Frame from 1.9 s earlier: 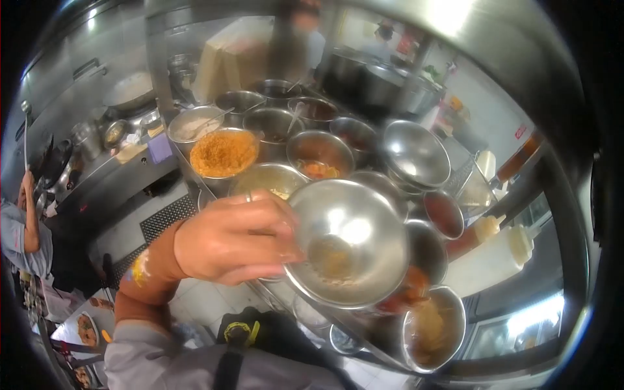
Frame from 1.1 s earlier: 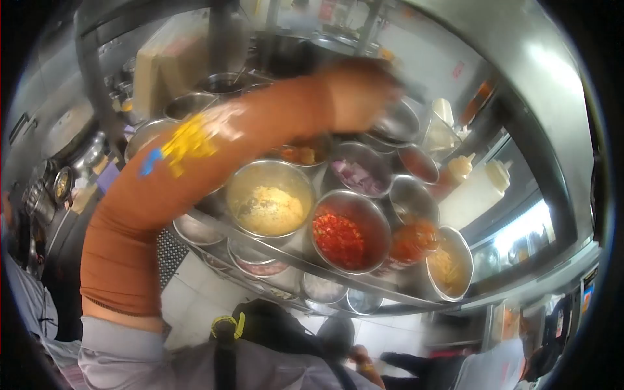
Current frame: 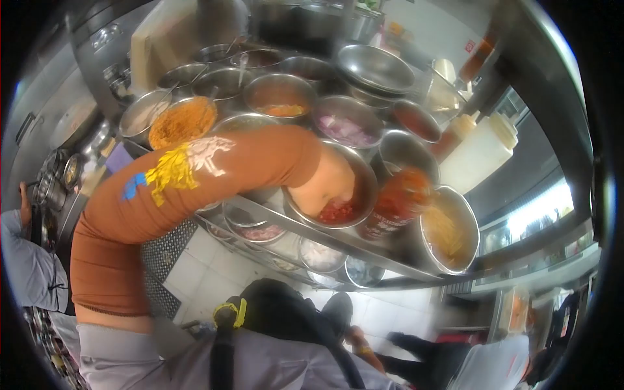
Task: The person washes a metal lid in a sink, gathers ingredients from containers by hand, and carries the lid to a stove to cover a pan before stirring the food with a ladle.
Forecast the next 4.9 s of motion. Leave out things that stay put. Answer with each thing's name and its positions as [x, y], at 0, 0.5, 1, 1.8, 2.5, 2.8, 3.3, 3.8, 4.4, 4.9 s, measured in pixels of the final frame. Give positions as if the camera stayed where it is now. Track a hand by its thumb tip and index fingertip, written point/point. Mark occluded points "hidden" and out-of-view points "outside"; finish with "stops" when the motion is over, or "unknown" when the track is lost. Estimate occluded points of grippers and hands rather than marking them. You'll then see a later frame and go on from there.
handful of chopped red chilies: [336, 208] [342, 185] [210, 230] [104, 170] [69, 100] hidden hidden hidden hidden hidden
large metal wok lid: hidden hidden hidden hidden hidden hidden hidden [160, 145] [143, 75] [120, 54]
left hand: [316, 200]/[328, 202] [327, 193]/[328, 192] [206, 255]/[222, 248] [105, 172]/[108, 169] [72, 95]/[72, 94] [72, 93]/[73, 91] [63, 99]/[64, 98] [69, 109]/[70, 104] [85, 83]/[91, 83] [92, 97]/[95, 97]
right hand: [345, 334]/[346, 335] [343, 335]/[344, 333] [326, 309]/[329, 309] [209, 227]/[212, 226] [167, 167]/[170, 165] [163, 160]/[166, 159] [165, 164]/[168, 162] [164, 145]/[168, 145] [148, 65]/[148, 63] [127, 34]/[133, 28]

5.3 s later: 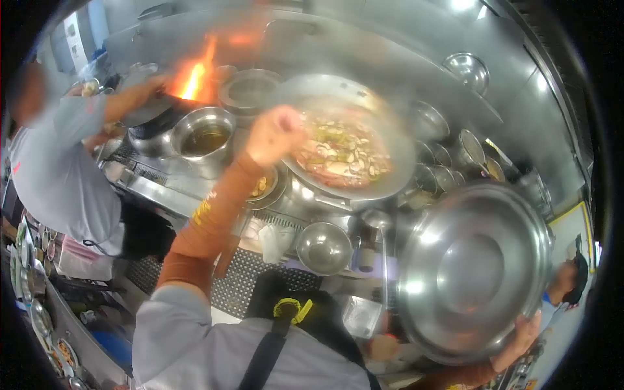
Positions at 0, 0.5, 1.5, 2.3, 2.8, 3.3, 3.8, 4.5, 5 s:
large metal wok lid: [473, 273] [474, 253] [442, 169] [450, 169] [470, 210] [382, 244] [373, 225] [396, 203] [444, 154]
left hand: [308, 133]/[296, 129] [368, 161]/[388, 133] [338, 184]/[356, 176] [327, 129]/[347, 136] [407, 196]/[409, 191] [362, 230]/[352, 207] [405, 238]/[359, 191] [364, 159]/[350, 151] [417, 82]/[397, 84]
right hand: [525, 318]/[532, 305] [534, 303]/[540, 293] [445, 205]/[439, 192] [453, 193]/[462, 185] [471, 245]/[467, 244] [397, 296]/[393, 296] [363, 279]/[364, 279] [357, 348]/[356, 351] [395, 386]/[400, 383]

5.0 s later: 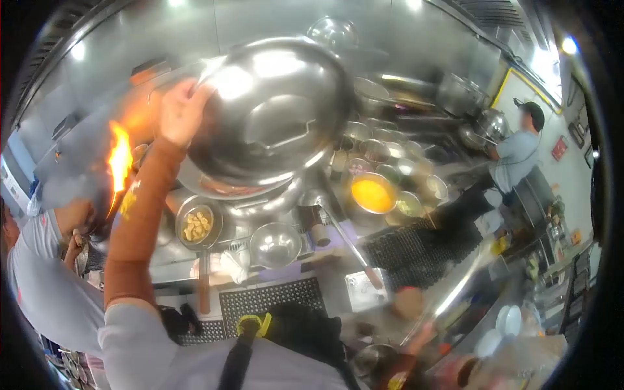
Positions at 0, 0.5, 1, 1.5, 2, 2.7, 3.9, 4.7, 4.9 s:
large metal wok lid: [270, 112] [235, 128] [225, 135] [205, 127] [194, 152] [174, 200] [237, 53] [257, 71] [263, 41]
long metal tongs: [451, 295] [414, 272] [446, 302] [337, 248] [278, 235] [283, 218] [350, 78] [261, 6] outside
left hand: [211, 85]/[207, 95] [168, 102]/[170, 111] [170, 113]/[171, 118] [176, 88]/[169, 102] [174, 106]/[168, 103] [186, 126]/[190, 123] [216, 56]/[212, 48] [223, 72]/[224, 55] [203, 82]/[197, 58]
right hand: [423, 325]/[428, 320] [401, 310]/[406, 306] [413, 320]/[427, 304] [357, 300]/[350, 314] [307, 290]/[308, 298] [327, 276]/[327, 291] [364, 122]/[367, 122] [302, 52]/[306, 40] [293, 20]/[295, 10]

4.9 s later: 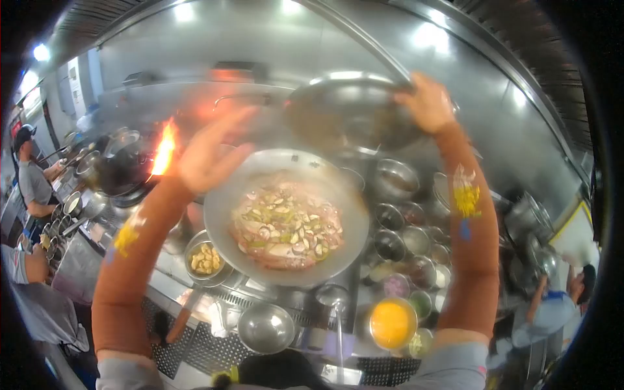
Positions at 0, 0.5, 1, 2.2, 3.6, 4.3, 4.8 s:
large metal wok lid: [353, 114] [370, 97] [366, 93] [366, 85] stops
long metal tongs: [363, 38] [354, 70] [371, 59] [403, 144] hidden hidden hidden
empty steel bowl: [266, 328] [266, 328] [266, 328] [266, 328] [270, 331] [172, 377] hidden
long-handled metal ladle: [339, 336] [339, 336] [339, 336] [339, 336] [355, 330] hidden hidden
left hand: [244, 149]/[248, 109] [98, 300]/[89, 287] outside [147, 365]/[143, 361] [239, 339]/[240, 338] [168, 381]/[169, 380] unknown
right hand: [403, 96]/[410, 82] [389, 94]/[388, 91] [384, 90]/[388, 86] [412, 157]/[399, 158] [373, 364]/[362, 363] [320, 367]/[325, 364] [178, 305]/[187, 296]

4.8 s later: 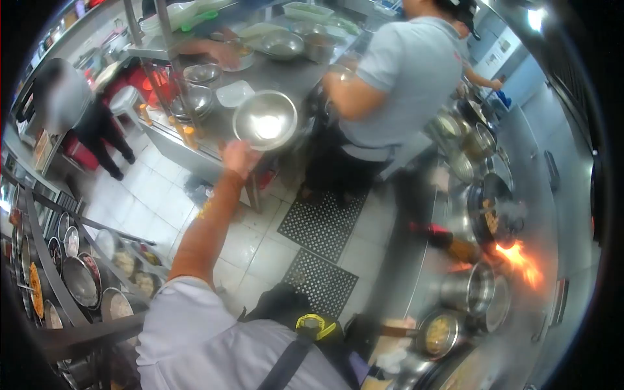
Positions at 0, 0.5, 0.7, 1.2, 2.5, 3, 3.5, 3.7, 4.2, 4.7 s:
empty steel bowl: [265, 120] [210, 81] [227, 102] [227, 102] hidden hidden hidden hidden hidden hidden
long-handled metal ladle: hidden hidden hidden [509, 328] outside outside outside outside outside outside
large wok with food: [468, 370] [468, 370] [468, 370] [468, 370] [468, 370] [468, 370] [468, 370] [468, 370] outside outside
left hand: [247, 141]/[246, 142] [231, 86]/[232, 84] [302, 140]/[308, 141] [399, 282]/[396, 279] outside outside outside outside outside outside
right hand: [447, 386]/[450, 389] outside outside [503, 337]/[503, 337] unknown

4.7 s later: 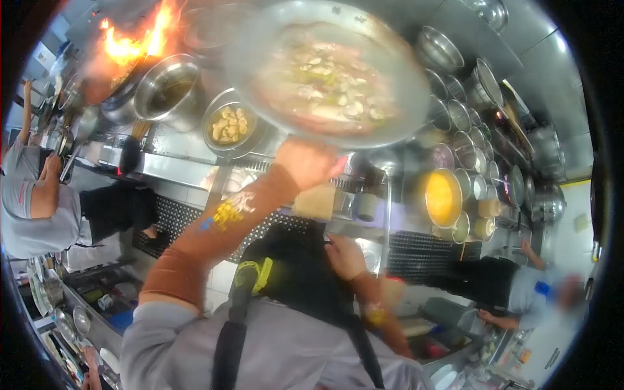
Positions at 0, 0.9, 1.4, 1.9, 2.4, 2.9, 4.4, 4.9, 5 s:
long-handled metal ladle: [387, 214] [387, 214] [388, 210] [388, 209] [397, 205] [410, 164] [390, 139] [383, 139] [382, 136]
large wok with food: [327, 75] [334, 68] [328, 58] [328, 58] [328, 58] [328, 58] [339, 48] stops
left hand: [340, 161]/[323, 159] [332, 151]/[321, 142] [308, 168]/[311, 136] [302, 173]/[312, 146] [296, 187]/[304, 173] [288, 201]/[295, 189] [327, 122]/[329, 107] [352, 192]/[391, 208] [353, 189]/[381, 223]
right hand: [330, 247]/[331, 235] [342, 243]/[342, 234] [387, 259]/[394, 250] [379, 261]/[392, 250] [381, 258]/[392, 250] [406, 240]/[413, 226] [427, 217]/[425, 199] [421, 212]/[418, 196] [419, 211]/[417, 195]

